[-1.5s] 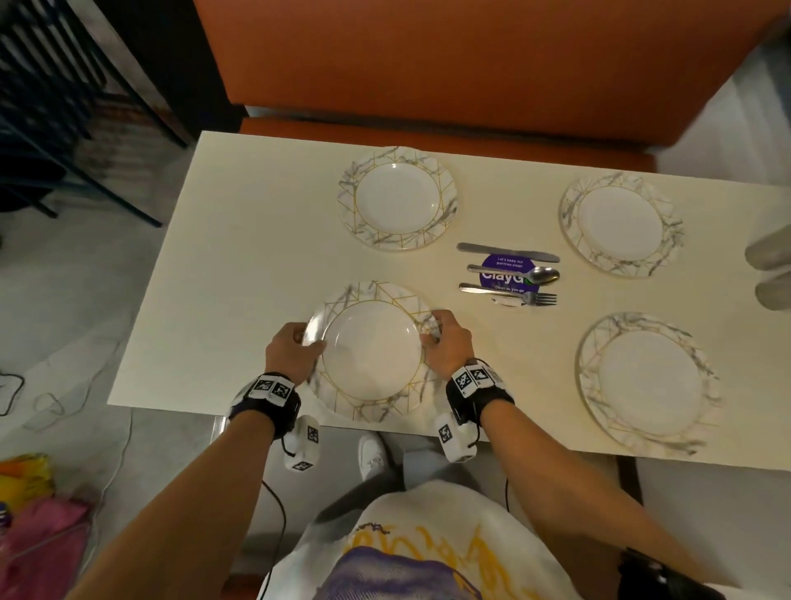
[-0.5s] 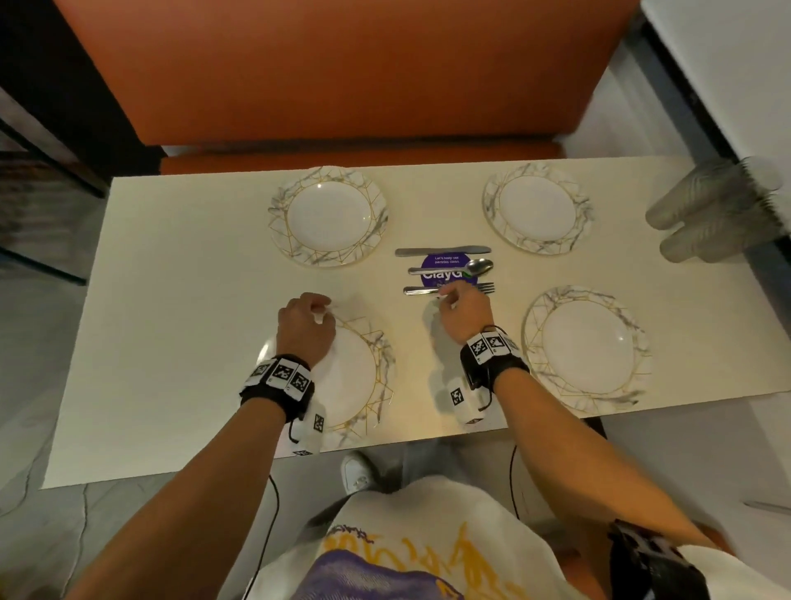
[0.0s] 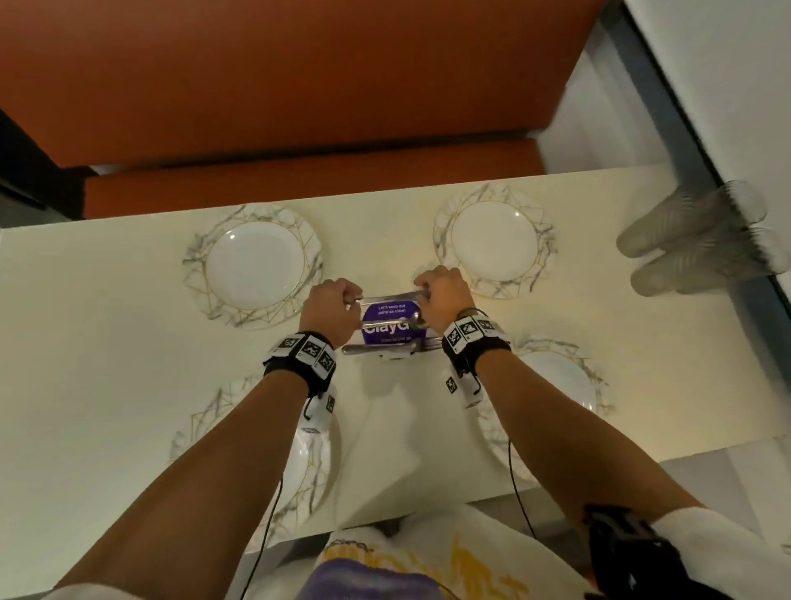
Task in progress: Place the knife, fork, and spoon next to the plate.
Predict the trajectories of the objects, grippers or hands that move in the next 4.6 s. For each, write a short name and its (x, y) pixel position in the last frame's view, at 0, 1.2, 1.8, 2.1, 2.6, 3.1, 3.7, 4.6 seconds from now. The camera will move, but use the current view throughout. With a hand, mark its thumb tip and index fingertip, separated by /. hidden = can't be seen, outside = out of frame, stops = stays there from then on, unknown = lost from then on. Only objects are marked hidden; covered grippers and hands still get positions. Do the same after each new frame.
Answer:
silver table knife: hidden hidden hidden (333, 331) (357, 434) (360, 442) (344, 450) (351, 460)
silver table knife: (388, 297) (399, 289) (332, 297) (312, 347) (274, 432) (267, 436) (267, 436) (452, 386)
left hand: (353, 304)/(359, 296) (378, 297)/(380, 294) (333, 312)/(330, 304) (320, 361)/(318, 354) (282, 444)/(281, 438) (275, 447)/(274, 441) (274, 450)/(272, 439) (455, 401)/(454, 390)
right hand: (423, 293)/(419, 284) (423, 288)/(419, 277) (351, 281)/(350, 281) (328, 335)/(331, 338) (356, 428)/(363, 435) (363, 441)/(366, 402) (345, 448)/(341, 411) (473, 379)/(470, 379)

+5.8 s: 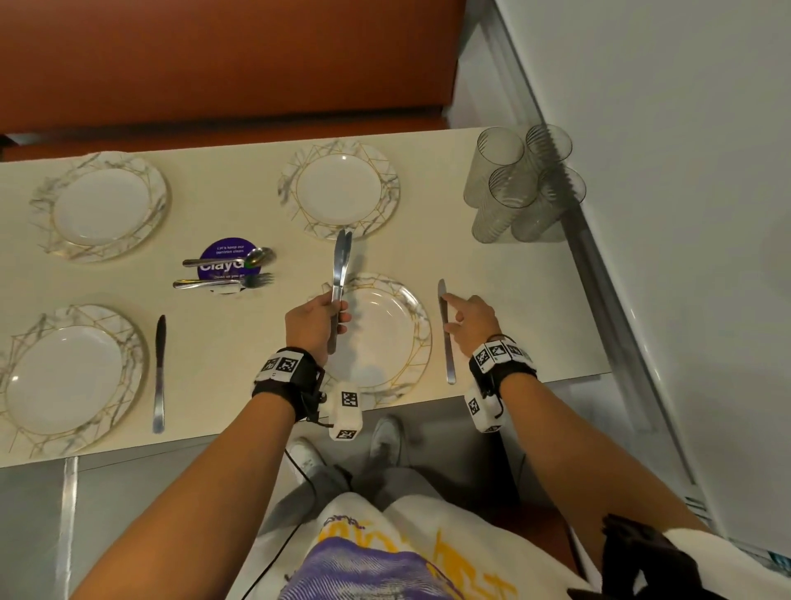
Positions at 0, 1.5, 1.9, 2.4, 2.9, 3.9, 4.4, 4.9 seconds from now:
silver table knife: (446, 332) hidden (424, 313) stops
silver table knife: hidden hidden hidden hidden (265, 188) (275, 201) (267, 193) (267, 193)
silver table knife: (337, 291) (238, 242) (169, 201) (228, 172) (311, 172) (323, 167) (289, 166) (120, 186)
left hand: (336, 308)/(343, 300) (234, 273)/(243, 259) (133, 199)/(127, 186) (221, 174)/(219, 157) (265, 192)/(264, 185) (277, 205)/(270, 206) (245, 182)/(253, 185) (120, 198)/(120, 187)
right hand: (449, 325)/(445, 296) (248, 194)/(252, 203) (232, 206)/(234, 208) (235, 216)/(239, 205) (320, 216)/(319, 210) (332, 212)/(331, 204) (296, 209)/(296, 202) (133, 231)/(129, 222)

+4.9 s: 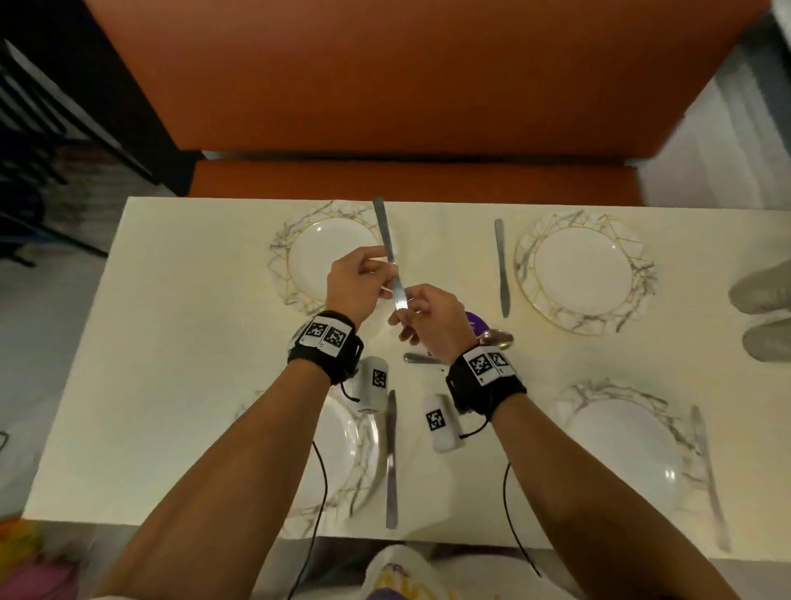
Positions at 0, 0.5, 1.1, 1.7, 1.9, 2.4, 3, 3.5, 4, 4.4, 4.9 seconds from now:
silver table knife: (392, 260) (250, 261) (260, 265) stops
silver spoon: hidden hidden hidden hidden hidden hidden hidden hidden hidden (415, 439) (413, 459)
silver spoon: (480, 338) (480, 338) (480, 338) (480, 338) (480, 338) (480, 338) (467, 337) (458, 304) (406, 361) (355, 414) (345, 431)
left hand: (388, 271)/(386, 258) (240, 272)/(250, 261) (258, 267)/(251, 263) (255, 272)/(257, 248) (252, 268)/(255, 246) (332, 268)/(341, 262) (469, 333)/(470, 329) (453, 303)/(462, 310) (406, 361)/(411, 364) (358, 412)/(362, 415) (350, 427)/(353, 429)
right hand: (403, 313)/(400, 303) (306, 322)/(295, 319) (338, 308)/(327, 302) (342, 313)/(329, 308) (345, 314)/(333, 308) (430, 313)/(422, 308) (507, 337)/(507, 340) (488, 267)/(492, 263) (414, 340)/(419, 347) (420, 422)/(420, 437) (414, 438)/(427, 450)

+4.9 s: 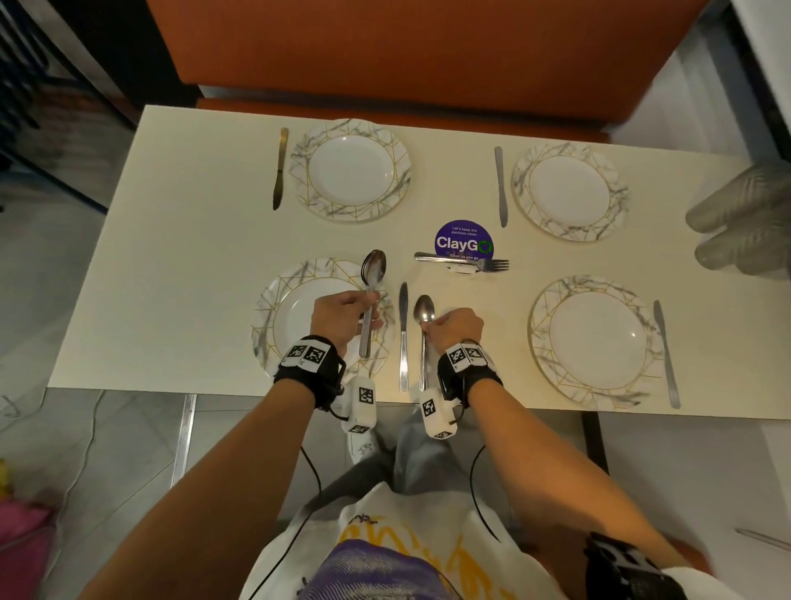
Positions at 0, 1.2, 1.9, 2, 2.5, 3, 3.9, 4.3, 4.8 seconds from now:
silver spoon: hidden (517, 295) (693, 350) (692, 352) stops
silver spoon: (368, 303) (510, 297) (632, 300) (632, 300) (629, 301) (636, 298) (548, 241) (522, 188) (535, 170)
left hand: (375, 294)/(376, 301) (520, 293)/(514, 297) (626, 307)/(645, 302) (629, 305)/(643, 301) (628, 305)/(637, 302) (633, 301)/(640, 299) (536, 251)/(539, 237) (514, 179)/(506, 171) (507, 172)/(508, 165)
right hand: (425, 320)/(436, 333) (522, 284)/(517, 292) (695, 342)/(684, 346) (692, 344)/(689, 353) (685, 343)/(683, 349) (704, 325)/(697, 332) (579, 219)/(576, 220) (530, 218)/(533, 210) (538, 197)/(544, 192)

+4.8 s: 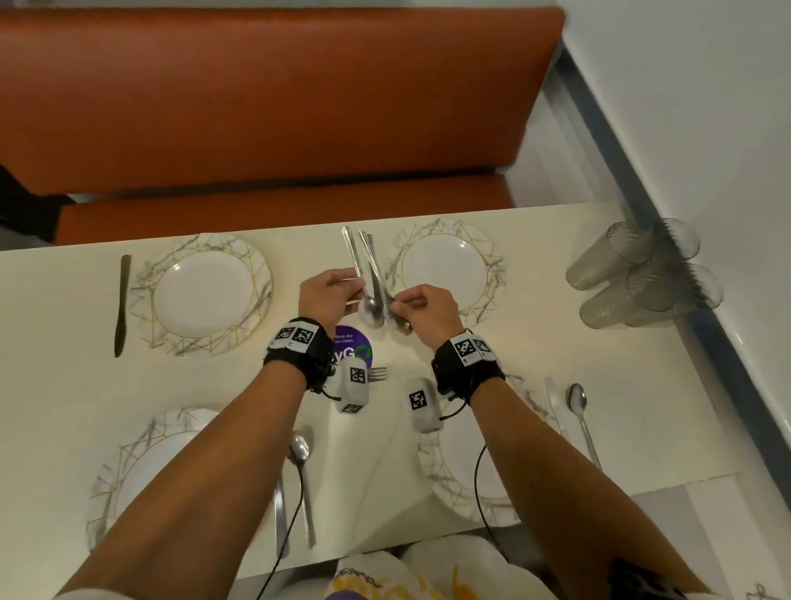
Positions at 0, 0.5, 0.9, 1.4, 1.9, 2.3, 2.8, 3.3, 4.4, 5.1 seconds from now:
silver spoon: (383, 282) (416, 269) (413, 266) (405, 268) (296, 271) (140, 298) (94, 307) stops
left hand: (358, 284)/(358, 276) (355, 279)/(350, 282) (354, 276)/(348, 285) (341, 270)/(339, 281) (297, 281)/(296, 279) (135, 313)/(138, 304) (88, 315)/(92, 313) (95, 308)/(94, 310) (249, 327)/(252, 330) (342, 371)/(343, 370)
right hand: (394, 307)/(398, 302) (428, 294)/(428, 290) (425, 291)/(426, 285) (417, 292)/(418, 285) (306, 299)/(310, 293) (168, 335)/(158, 334) (168, 335)/(157, 332) (179, 329)/(168, 326) (331, 355)/(328, 348) (385, 359)/(384, 363)

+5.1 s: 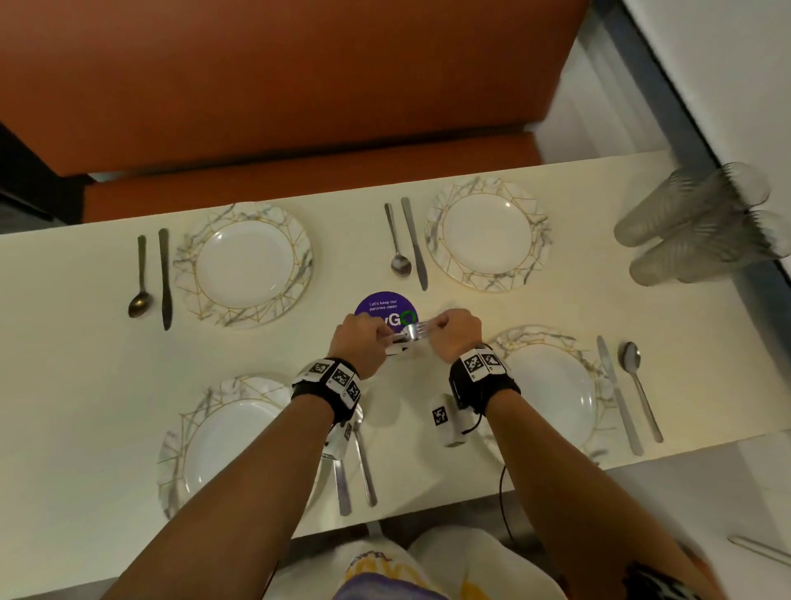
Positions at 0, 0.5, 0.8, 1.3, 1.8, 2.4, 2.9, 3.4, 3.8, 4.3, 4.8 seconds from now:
silver fork: hidden hidden hidden (160, 428) (130, 466) (143, 483) stops
bunch of silver forks: (389, 338) (337, 317) (269, 362) (209, 418) (218, 435) (222, 445) (223, 446) (226, 445) (230, 445) (317, 408) (461, 366)
left hand: (390, 336)/(390, 336) (330, 318)/(333, 318) (262, 368)/(261, 367) (167, 421)/(176, 417) (136, 451)/(143, 450) (148, 474)/(146, 482) (145, 477)/(143, 482) (144, 476)/(145, 470) (132, 449)/(134, 442) (314, 422)/(304, 403) (448, 378)/(443, 363)
right hand: (433, 324)/(431, 327) (342, 300)/(343, 311) (272, 346)/(269, 355) (201, 401)/(196, 413) (211, 419)/(204, 430) (212, 430)/(208, 437) (211, 432)/(211, 436) (212, 432)/(212, 440) (219, 430)/(219, 439) (312, 389)/(311, 404) (458, 348)/(454, 348)

